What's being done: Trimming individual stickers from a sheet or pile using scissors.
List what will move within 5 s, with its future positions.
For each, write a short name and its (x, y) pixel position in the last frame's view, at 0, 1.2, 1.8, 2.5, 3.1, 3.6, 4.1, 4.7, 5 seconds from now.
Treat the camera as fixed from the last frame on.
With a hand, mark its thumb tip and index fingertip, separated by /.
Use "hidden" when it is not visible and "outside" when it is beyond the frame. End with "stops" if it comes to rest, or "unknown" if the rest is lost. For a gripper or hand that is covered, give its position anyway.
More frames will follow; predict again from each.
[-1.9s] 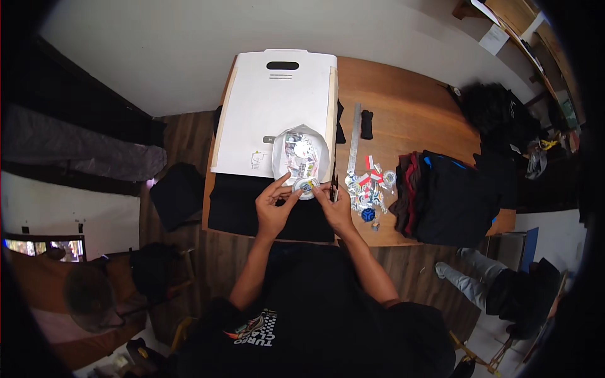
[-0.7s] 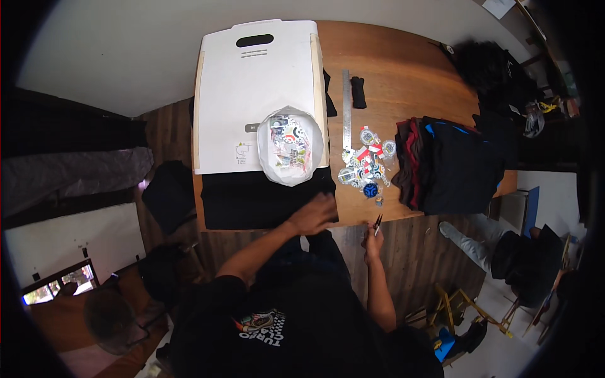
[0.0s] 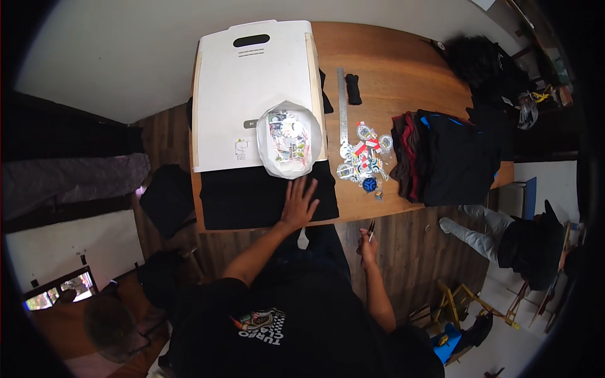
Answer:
black scissors: (370, 232) (382, 225) (364, 162) (365, 164) (377, 166) (375, 165) (385, 166) (377, 165) (381, 153)
red and white rectangular sticker: hidden hidden hidden hidden hidden (365, 164) (372, 160) (352, 164) (353, 159)
left hand: (315, 202)/(317, 188) (310, 227)/(307, 210) (273, 238)/(268, 243) (261, 222)/(252, 217) (261, 226)/(252, 221) (262, 227)/(254, 223) (271, 222)/(266, 219) (351, 166)/(350, 164) (347, 163)/(347, 163)
right hand: (360, 228)/(356, 229) (371, 221)/(368, 222) (352, 160)/(355, 160) (350, 171)/(360, 165) (361, 165)/(367, 165) (360, 162)/(364, 161) (374, 161)/(378, 159) (358, 163)/(359, 163) (366, 149)/(364, 153)

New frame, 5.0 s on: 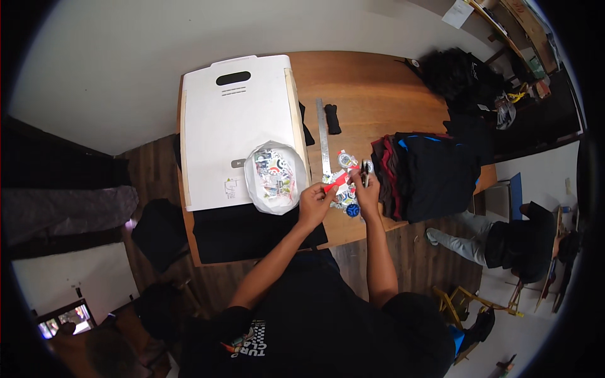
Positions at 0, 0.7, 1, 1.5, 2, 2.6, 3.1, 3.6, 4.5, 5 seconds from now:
black scissors: (365, 175) (329, 178) (321, 179) (337, 175) (317, 189) (305, 193) stops
red and white rectangular sticker: (337, 183) (304, 176) (296, 179) (310, 174) (292, 176) (285, 174) stops
left hand: (332, 188)/(332, 188) (300, 183)/(293, 169) (292, 190)/(282, 171) (304, 183)/(294, 163) (285, 182)/(283, 167) (278, 180)/(276, 166) (279, 184)/(274, 167) (278, 182)/(274, 165) stops
right hand: (350, 172)/(348, 176) (309, 175)/(312, 179) (302, 176)/(304, 180) (316, 169)/(317, 173) (318, 181)/(301, 184) (307, 189)/(292, 199) (306, 189)/(292, 200) unknown

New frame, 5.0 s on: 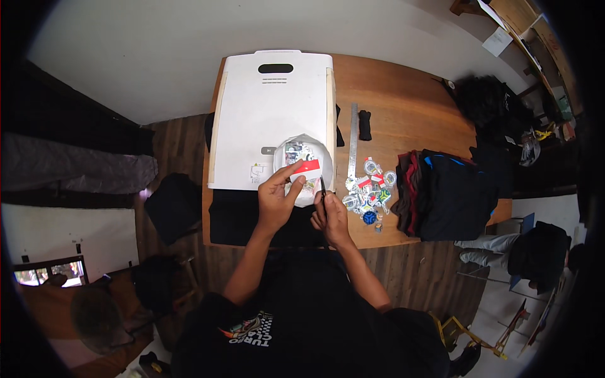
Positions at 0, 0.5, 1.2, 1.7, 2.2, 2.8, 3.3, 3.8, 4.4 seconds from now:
red and white rectangular sticker: (307, 170) (307, 169) (307, 170) (308, 172) (309, 173) (311, 176) (312, 179) (312, 182) (305, 179)
left hand: (300, 176)/(299, 156) (300, 175)/(299, 156) (300, 176)/(299, 157) (301, 177)/(300, 159) (302, 178)/(300, 160) (303, 183)/(302, 165) (305, 185)/(304, 167) (302, 189)/(303, 171) (299, 186)/(298, 169)

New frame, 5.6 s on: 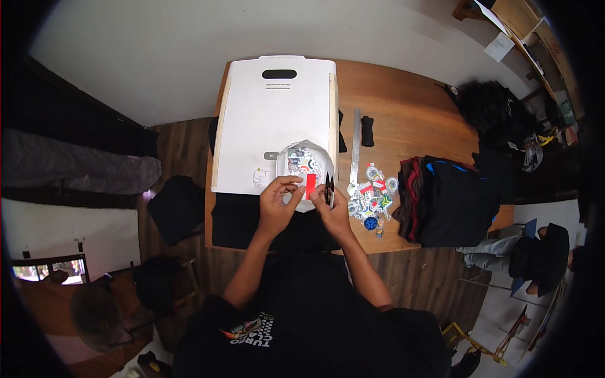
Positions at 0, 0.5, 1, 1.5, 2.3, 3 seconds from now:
black scissors: (329, 190) (334, 186) (331, 192) (320, 201) stops
right hand: (310, 190)/(310, 192) (314, 187)/(316, 187) (325, 190)/(315, 187) (322, 201)/(307, 208) stops

